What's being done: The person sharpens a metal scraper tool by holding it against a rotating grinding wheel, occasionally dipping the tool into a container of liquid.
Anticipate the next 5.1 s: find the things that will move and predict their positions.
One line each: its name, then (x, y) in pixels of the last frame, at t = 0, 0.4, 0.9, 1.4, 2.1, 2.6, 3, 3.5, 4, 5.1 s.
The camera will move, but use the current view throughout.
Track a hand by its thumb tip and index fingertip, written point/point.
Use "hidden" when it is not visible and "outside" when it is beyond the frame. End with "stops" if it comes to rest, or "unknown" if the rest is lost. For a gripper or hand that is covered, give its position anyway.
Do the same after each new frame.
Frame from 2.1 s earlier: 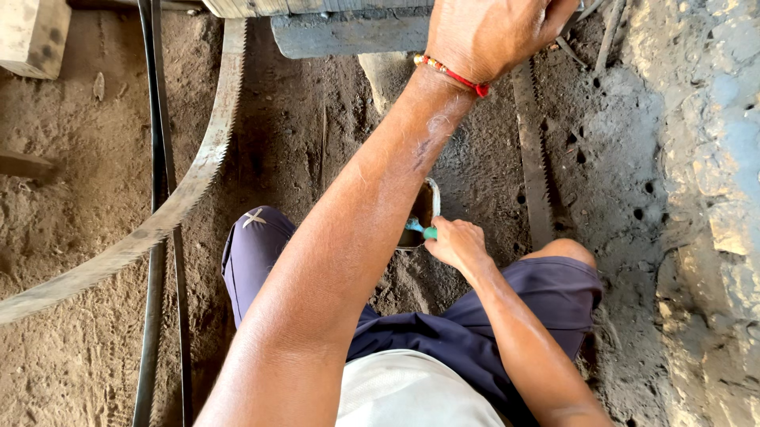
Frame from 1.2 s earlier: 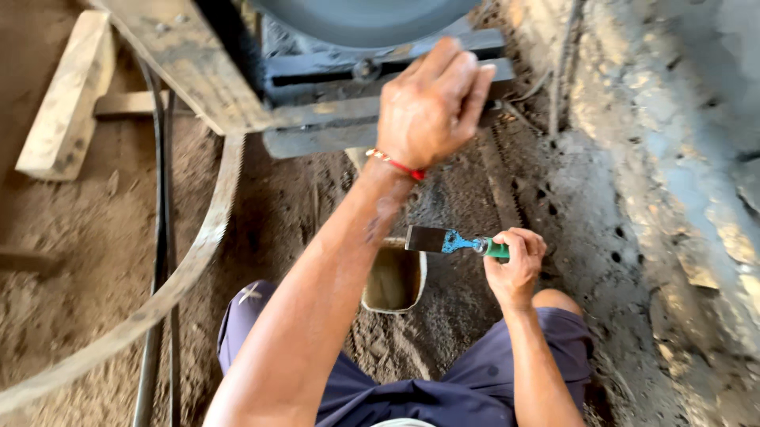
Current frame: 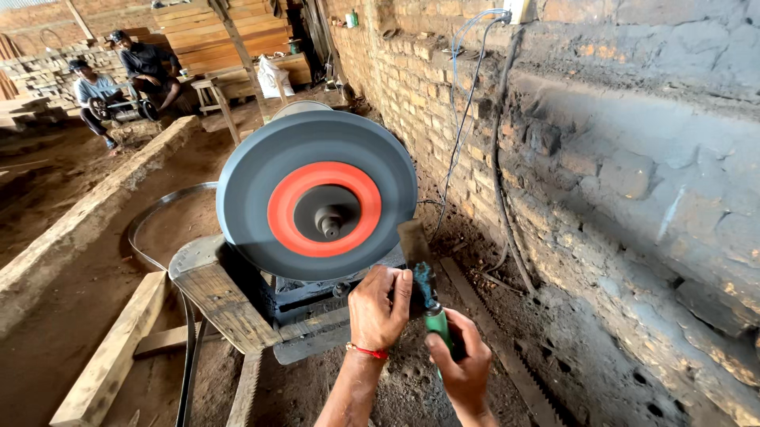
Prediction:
right hand: (435, 335)/(443, 314) (421, 331)/(437, 308) (419, 331)/(435, 309) (424, 332)/(437, 309) stops

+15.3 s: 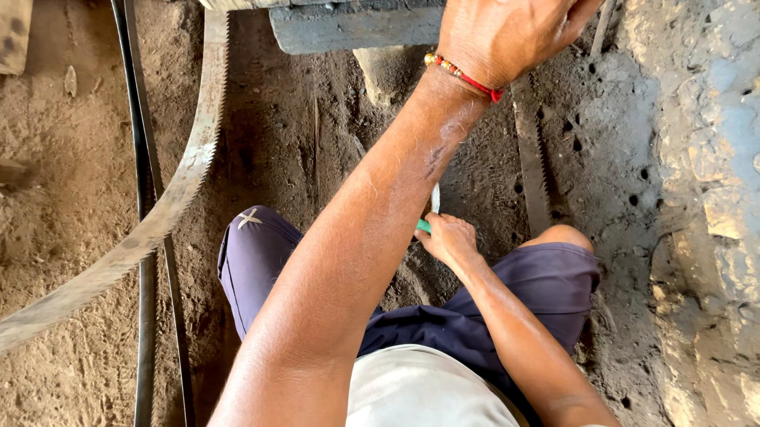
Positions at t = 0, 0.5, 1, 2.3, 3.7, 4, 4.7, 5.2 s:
metal scraper with green handle: (423, 225) (422, 225) (454, 209) outside outside outside outside outside
right hand: (416, 234)/(427, 224) (415, 235)/(426, 222) (502, 229)/(494, 206) (701, 37)/outside (566, 41)/(610, 3) stops

